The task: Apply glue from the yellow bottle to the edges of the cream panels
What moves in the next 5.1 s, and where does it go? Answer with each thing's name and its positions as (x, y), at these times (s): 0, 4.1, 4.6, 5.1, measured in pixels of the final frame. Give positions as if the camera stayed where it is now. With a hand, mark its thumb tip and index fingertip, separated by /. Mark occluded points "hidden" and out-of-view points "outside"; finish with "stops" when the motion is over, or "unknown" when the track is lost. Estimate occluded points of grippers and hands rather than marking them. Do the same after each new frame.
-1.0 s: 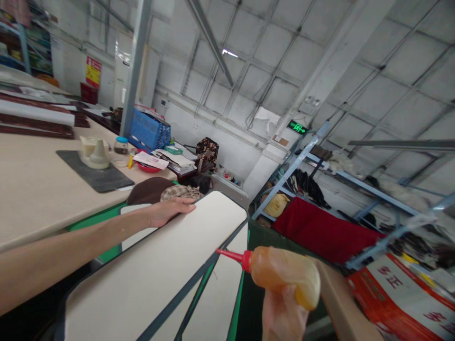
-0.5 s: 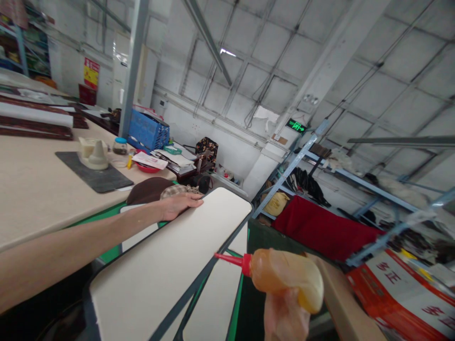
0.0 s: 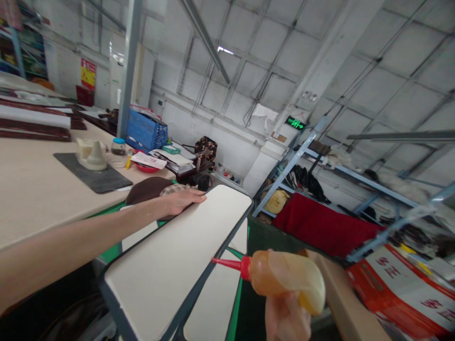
yellow glue bottle with red nozzle: (282, 277) (270, 275) (274, 260) (270, 280)
cream panel with dark border: (178, 258) hidden hidden (185, 231)
right hand: (292, 285)/(295, 270) (254, 275)/(258, 252) (284, 269)/(292, 245) (286, 289)/(281, 263)

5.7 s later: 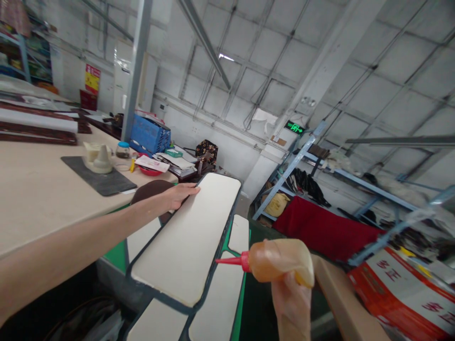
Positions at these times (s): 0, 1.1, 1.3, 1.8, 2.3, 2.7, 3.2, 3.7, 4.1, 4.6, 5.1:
yellow glue bottle with red nozzle: (277, 261) (229, 248) (239, 253) (229, 269) (305, 261) (302, 253) (304, 268) (303, 277) (304, 283) (302, 286) (301, 282)
cream panel with dark border: (191, 238) (218, 217) (226, 221) (202, 230) (164, 242) (162, 252) (164, 248) (161, 244) (160, 242) (160, 234) (167, 242)
left hand: (201, 191)/(205, 188) (193, 215)/(196, 215) (177, 220)/(176, 218) unknown
right hand: (287, 270)/(288, 250) (240, 249)/(232, 243) (251, 254)/(244, 247) (243, 268)/(235, 258) (318, 264)/(312, 255) (315, 257)/(310, 245) (319, 272)/(308, 248) (318, 284)/(312, 251) (319, 291)/(309, 251) (315, 298)/(318, 273) (307, 287)/(323, 277)

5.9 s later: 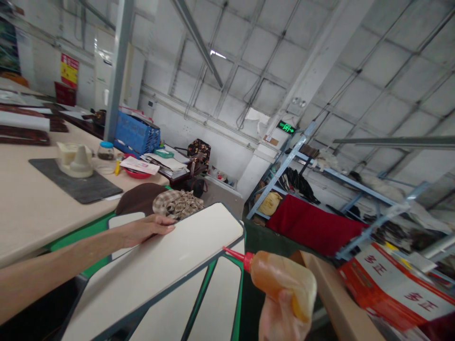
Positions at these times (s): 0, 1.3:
yellow glue bottle with red nozzle: (281, 280) (266, 280)
cream panel with dark border: (160, 267) (169, 269)
left hand: (177, 231)/(184, 233) (189, 225)/(185, 227)
right hand: (286, 284)/(298, 276) (272, 286)/(282, 269)

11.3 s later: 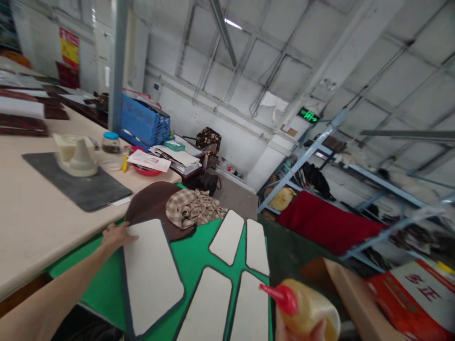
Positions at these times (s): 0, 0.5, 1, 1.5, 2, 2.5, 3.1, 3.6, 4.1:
yellow glue bottle with red nozzle: hidden (292, 298) (296, 297) (357, 314) outside outside outside outside hidden
cream panel with dark border: hidden (151, 274) (155, 280) (166, 293) outside hidden hidden hidden hidden

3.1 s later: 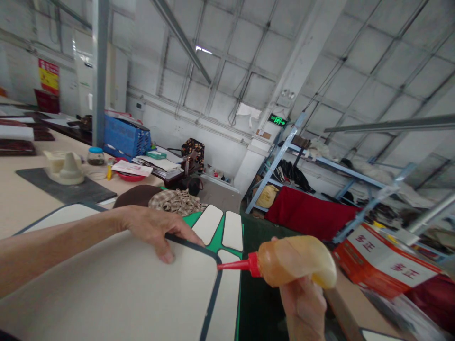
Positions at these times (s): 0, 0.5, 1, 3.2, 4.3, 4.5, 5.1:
yellow glue bottle with red nozzle: (294, 262) (292, 269) (291, 285) (286, 269) (260, 260) (256, 260) (253, 264)
cream panel with dark border: (117, 289) (104, 301) (102, 306) (135, 278) (136, 281) (135, 281) (143, 278)
left hand: (177, 273)/(208, 264) (176, 268)/(206, 261) (173, 262)/(202, 255) (178, 223)/(193, 210) (172, 217)/(185, 208) (173, 216)/(186, 206) (180, 210)/(186, 202)
right hand: (305, 267)/(299, 243) (305, 276)/(297, 248) (303, 296)/(295, 247) (289, 274)/(298, 257) (264, 265)/(277, 251) (261, 266)/(268, 253) (256, 272)/(268, 264)

